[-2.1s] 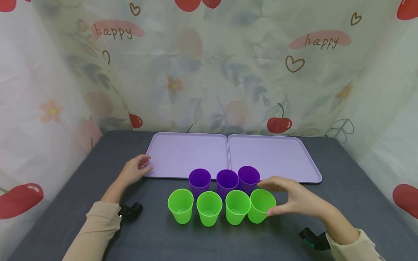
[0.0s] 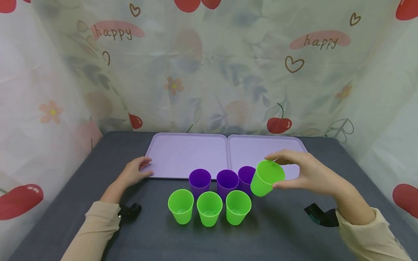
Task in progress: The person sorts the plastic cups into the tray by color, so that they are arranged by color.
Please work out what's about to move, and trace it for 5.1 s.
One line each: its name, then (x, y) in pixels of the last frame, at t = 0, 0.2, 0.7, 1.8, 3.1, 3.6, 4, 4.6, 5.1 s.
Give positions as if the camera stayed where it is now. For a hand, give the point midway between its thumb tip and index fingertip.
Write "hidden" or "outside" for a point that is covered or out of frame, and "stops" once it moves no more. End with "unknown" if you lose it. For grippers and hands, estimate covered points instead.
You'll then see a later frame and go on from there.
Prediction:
green plastic cup: (266, 178) (265, 170) (252, 157) (208, 146) (172, 152) (166, 159) (164, 160) stops
right hand: (268, 172) (267, 165) (254, 152) (207, 140) (169, 145) (163, 152) (162, 153) (162, 154) (164, 145)

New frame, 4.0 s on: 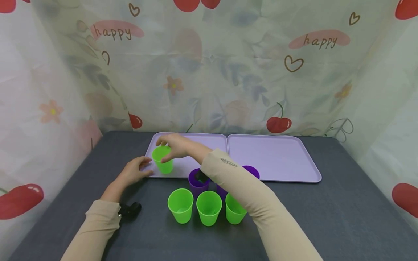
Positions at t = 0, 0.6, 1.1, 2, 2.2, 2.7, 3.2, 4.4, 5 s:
green plastic cup: (235, 209) (235, 209) (235, 209) (235, 209) (235, 209) (235, 209) (235, 209) (238, 206) (243, 199)
right hand: (162, 153) (162, 153) (164, 144) (214, 158) (223, 166) (237, 183) (238, 195) (238, 198) (244, 191)

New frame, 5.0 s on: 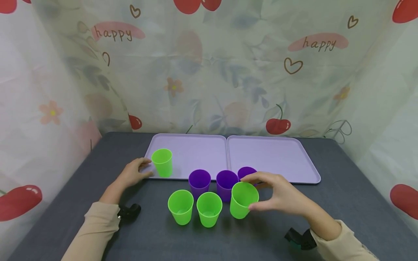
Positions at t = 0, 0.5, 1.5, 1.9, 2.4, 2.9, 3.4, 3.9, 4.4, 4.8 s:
green plastic cup: (244, 199) (247, 189) (236, 163) (227, 155) (216, 151) (204, 148) (197, 148) (192, 152) (189, 157) (187, 159)
right hand: (244, 191) (249, 181) (238, 155) (228, 148) (216, 143) (204, 140) (196, 140) (191, 145) (188, 149) (185, 152)

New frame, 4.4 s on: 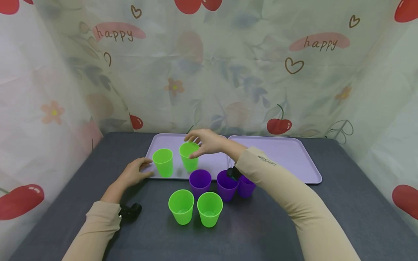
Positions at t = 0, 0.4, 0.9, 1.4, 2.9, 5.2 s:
green plastic cup: (190, 157) (188, 159) (184, 162) stops
right hand: (189, 149) (186, 152) (184, 155) (183, 155) (222, 171) (212, 200)

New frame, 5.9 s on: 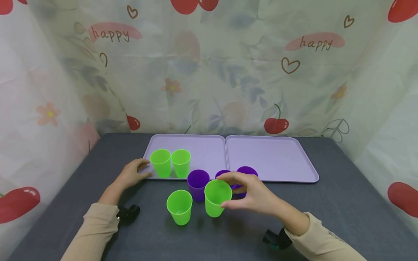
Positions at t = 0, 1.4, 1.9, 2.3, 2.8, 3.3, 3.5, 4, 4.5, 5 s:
green plastic cup: (217, 198) (234, 164) (234, 156) (230, 151) (223, 147) (217, 148) (216, 148) (210, 152) (207, 154) (204, 158)
right hand: (219, 190) (239, 156) (238, 148) (234, 142) (226, 139) (219, 140) (218, 140) (212, 144) (208, 146) (204, 150)

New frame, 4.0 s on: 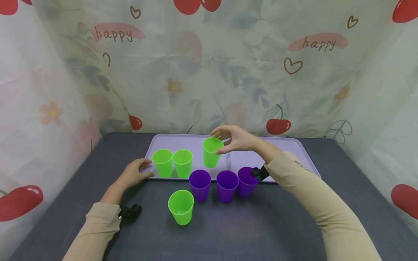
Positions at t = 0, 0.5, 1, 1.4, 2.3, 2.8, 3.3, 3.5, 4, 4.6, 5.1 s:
green plastic cup: (212, 152) (209, 154) (206, 158) (204, 160) stops
right hand: (213, 144) (210, 146) (206, 150) (204, 154) (203, 150) (207, 143) (211, 162) (210, 172) (199, 194) (187, 199) (182, 197)

